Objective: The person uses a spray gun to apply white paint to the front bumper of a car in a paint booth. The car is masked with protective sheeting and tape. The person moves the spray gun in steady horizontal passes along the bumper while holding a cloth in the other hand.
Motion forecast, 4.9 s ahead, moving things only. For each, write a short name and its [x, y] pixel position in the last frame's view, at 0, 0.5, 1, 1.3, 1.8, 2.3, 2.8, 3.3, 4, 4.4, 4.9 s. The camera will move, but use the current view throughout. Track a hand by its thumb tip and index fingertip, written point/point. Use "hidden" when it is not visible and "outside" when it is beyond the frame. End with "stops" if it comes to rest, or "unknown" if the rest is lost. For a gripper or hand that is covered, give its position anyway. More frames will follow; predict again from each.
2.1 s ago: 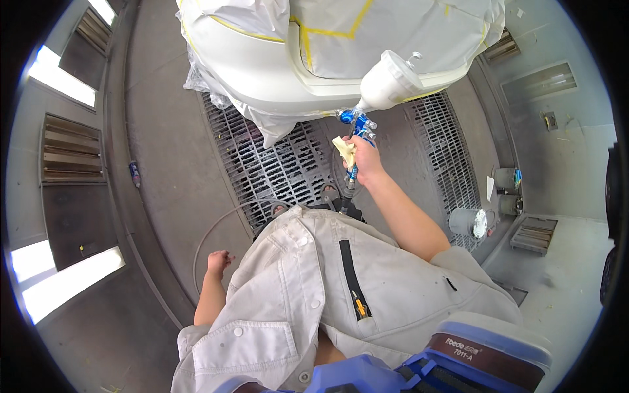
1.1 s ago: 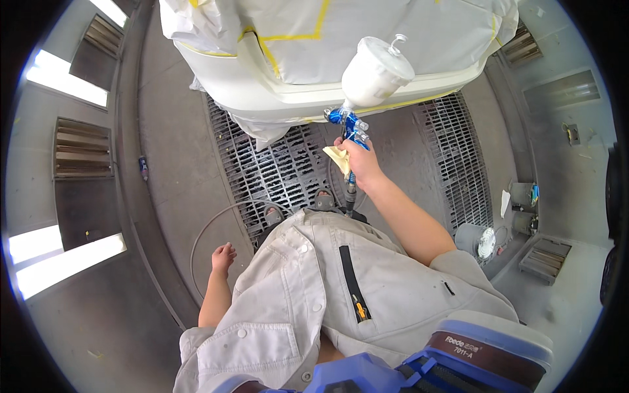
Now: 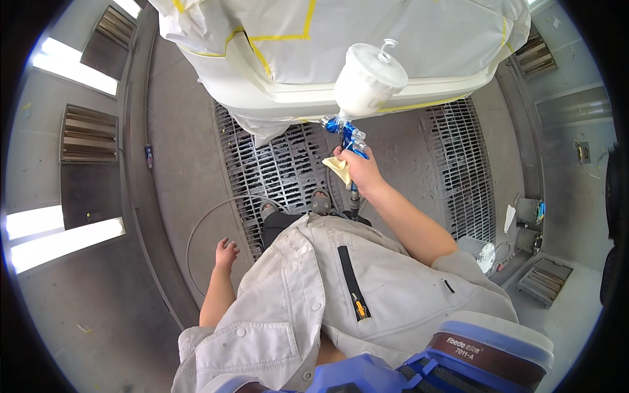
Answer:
blue spray gun with white paint cup and air hose: [346, 123] [348, 123] [348, 119] [347, 121] [330, 129] [325, 155] [316, 154] [299, 143] [245, 128] [236, 137] [186, 103]
pale yellow cloth: [338, 169] [340, 168] [338, 162] [334, 165] [311, 171] [302, 194] [291, 186] [279, 178] [236, 172] [223, 180] [173, 148]
left hand: [234, 243]/[228, 239] [240, 247]/[241, 250] [232, 237]/[233, 237] [224, 233]/[225, 231] [211, 234]/[213, 234] [209, 240]/[211, 241] [205, 218]/[207, 218] [202, 232]/[203, 232] [221, 196]/[229, 193] [233, 206]/[240, 206] [190, 180]/[197, 177]
right hand: [341, 154]/[337, 151] [343, 152]/[339, 150] [342, 146]/[337, 144] [339, 150]/[334, 149] [317, 158]/[313, 157] [308, 179]/[306, 178] [297, 175]/[296, 176] [283, 165]/[281, 170] [266, 144]/[235, 156] [258, 150]/[226, 158] [200, 116]/[180, 124]

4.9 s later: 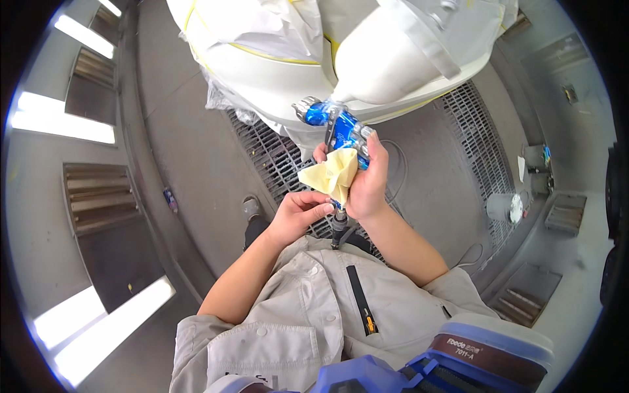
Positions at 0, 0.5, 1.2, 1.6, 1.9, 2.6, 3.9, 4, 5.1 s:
blue spray gun with white paint cup and air hose: [340, 118] [242, 121] [237, 132] [260, 117] [301, 93] [294, 106] [262, 156] [261, 154] [278, 156]
pale yellow cloth: [331, 175] [222, 174] [218, 179] [241, 165] [275, 137] [277, 155] [238, 174] [237, 173] [254, 184]
left hand: [328, 209]/[332, 203] [236, 209]/[245, 208] [235, 215]/[245, 216] [250, 204]/[257, 203] [252, 181]/[277, 179] [187, 240]/[190, 245] [159, 224]/[161, 222] [159, 223]/[161, 221] [169, 226]/[171, 222]
right hand: [377, 133]/[327, 145] [262, 146]/[234, 136] [251, 156]/[234, 144] [287, 138]/[251, 137] [323, 112]/[290, 103] [333, 125]/[282, 123] [262, 173]/[249, 162] [261, 171]/[247, 161] [290, 178]/[267, 168]

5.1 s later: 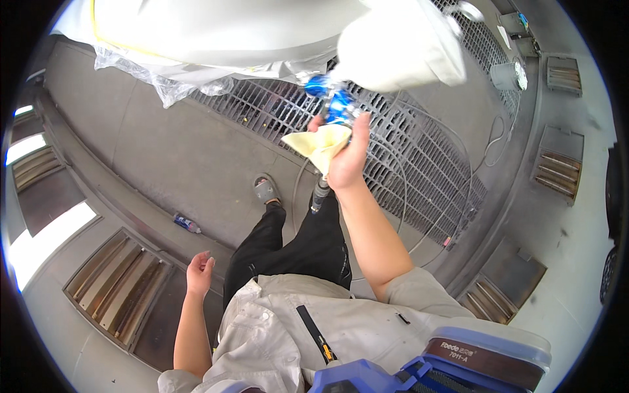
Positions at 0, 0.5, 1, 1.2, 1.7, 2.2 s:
blue spray gun with white paint cup and air hose: [334, 90] [446, 69] [483, 69] [513, 77] [492, 30] [445, 4]
pale yellow cloth: [318, 145] [433, 106] [479, 113] [500, 119] [486, 77] [462, 40]
left hand: [211, 260]/[209, 254] [263, 245]/[256, 259] [291, 224]/[288, 234] [280, 242]/[280, 248] [346, 283]/[348, 286] [390, 231]/[389, 232]
right hand: [371, 113]/[323, 114] [469, 89]/[423, 92] [509, 88]/[473, 96] [522, 93]/[492, 99] [488, 60]/[482, 57] [456, 23]/[452, 23]

